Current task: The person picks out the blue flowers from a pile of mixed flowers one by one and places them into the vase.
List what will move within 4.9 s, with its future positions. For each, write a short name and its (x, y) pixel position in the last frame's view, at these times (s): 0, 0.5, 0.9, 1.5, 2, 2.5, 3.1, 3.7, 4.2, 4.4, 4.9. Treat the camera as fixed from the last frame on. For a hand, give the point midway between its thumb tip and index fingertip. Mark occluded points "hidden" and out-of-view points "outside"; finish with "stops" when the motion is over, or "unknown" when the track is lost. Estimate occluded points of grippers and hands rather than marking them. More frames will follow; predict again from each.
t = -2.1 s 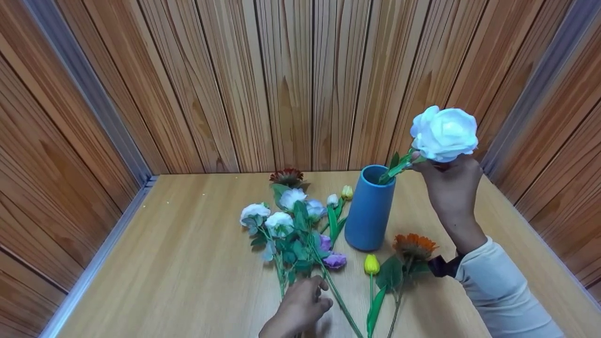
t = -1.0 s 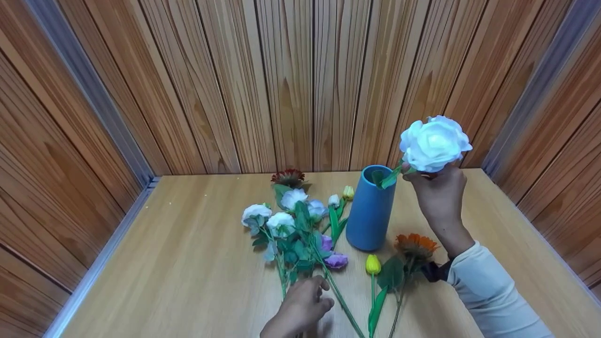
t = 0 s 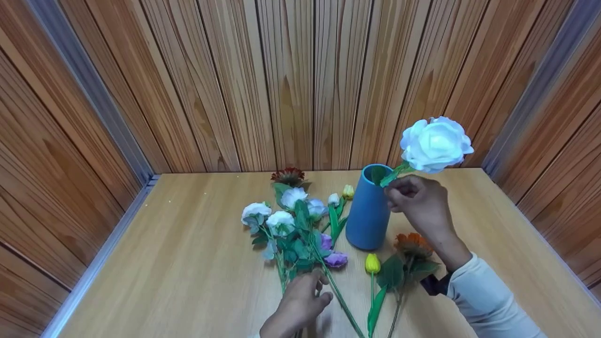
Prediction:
pale blue rose with dark leaves: (294, 197) (294, 197) (294, 197) (294, 197) (294, 197) (294, 197) (294, 197) (296, 192) (298, 181) (298, 178) (298, 174)
left hand: (335, 291) (331, 289) (330, 287) (330, 285) (329, 285) (328, 284) (327, 282) (324, 277) (321, 269) (321, 266) (320, 255)
right hand: (393, 188) (373, 205) (368, 211) (353, 237) (342, 258) (338, 270) (337, 279) (339, 275) (339, 268) stops

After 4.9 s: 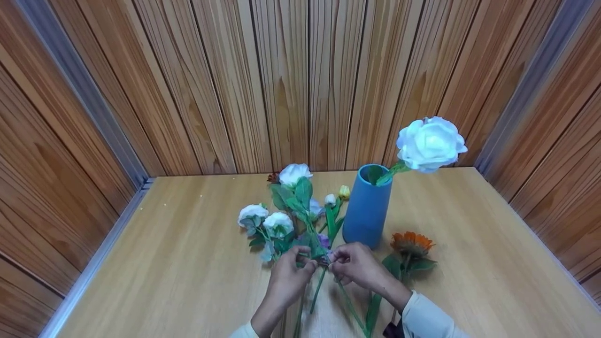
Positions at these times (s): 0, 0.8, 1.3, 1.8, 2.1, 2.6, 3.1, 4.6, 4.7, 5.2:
pale blue rose with dark leaves: (295, 175) (294, 172) (293, 171) (297, 168) (298, 166) (303, 159) (306, 155) (313, 156) stops
left hand: (317, 255) (314, 245) (314, 237) (318, 238) (317, 235) (319, 233) (323, 232) (329, 238) stops
right hand: (335, 267) (332, 267) (331, 266) (328, 265) (327, 264) (329, 247) (326, 219) (322, 211) stops

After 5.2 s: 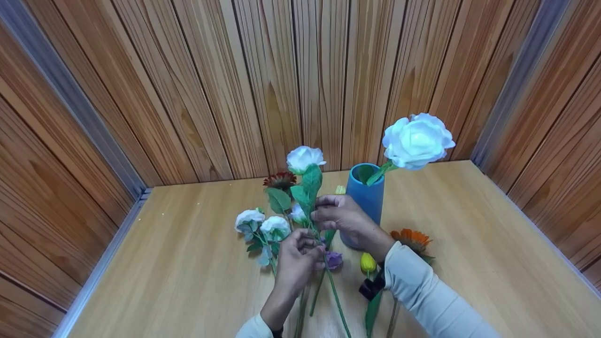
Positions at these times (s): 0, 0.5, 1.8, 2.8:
pale blue rose with dark leaves: (305, 160) (306, 158) (320, 122) (369, 23)
right hand: (315, 210) (315, 208) (320, 180) (348, 106)

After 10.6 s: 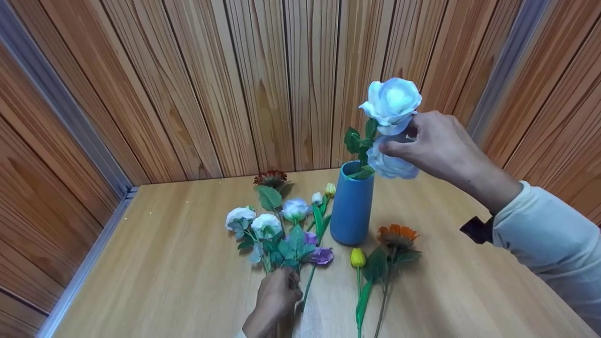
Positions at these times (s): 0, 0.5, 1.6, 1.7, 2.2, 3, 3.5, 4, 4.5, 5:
small pale blue rose: (295, 210) (295, 210) (293, 208) (293, 206) (292, 204) (291, 194) (285, 179) (284, 172) (284, 166) (285, 160)

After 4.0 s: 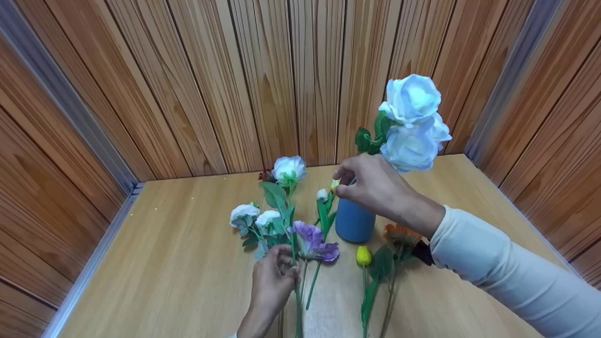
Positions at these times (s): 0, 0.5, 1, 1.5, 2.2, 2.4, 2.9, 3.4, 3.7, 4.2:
small pale blue rose: (289, 170) (289, 164) (290, 157) (295, 153) (308, 149) (307, 149) (306, 149) (310, 141) (310, 125) (306, 92)
left hand: (299, 259) (303, 258) (305, 258) (313, 258) (324, 263) (324, 263) (326, 264) (325, 263) (317, 264) (309, 265)
right hand: (338, 186) (333, 189) (329, 192) (325, 193) (321, 192) (319, 193) (320, 197) (324, 188) (324, 178) (324, 156)

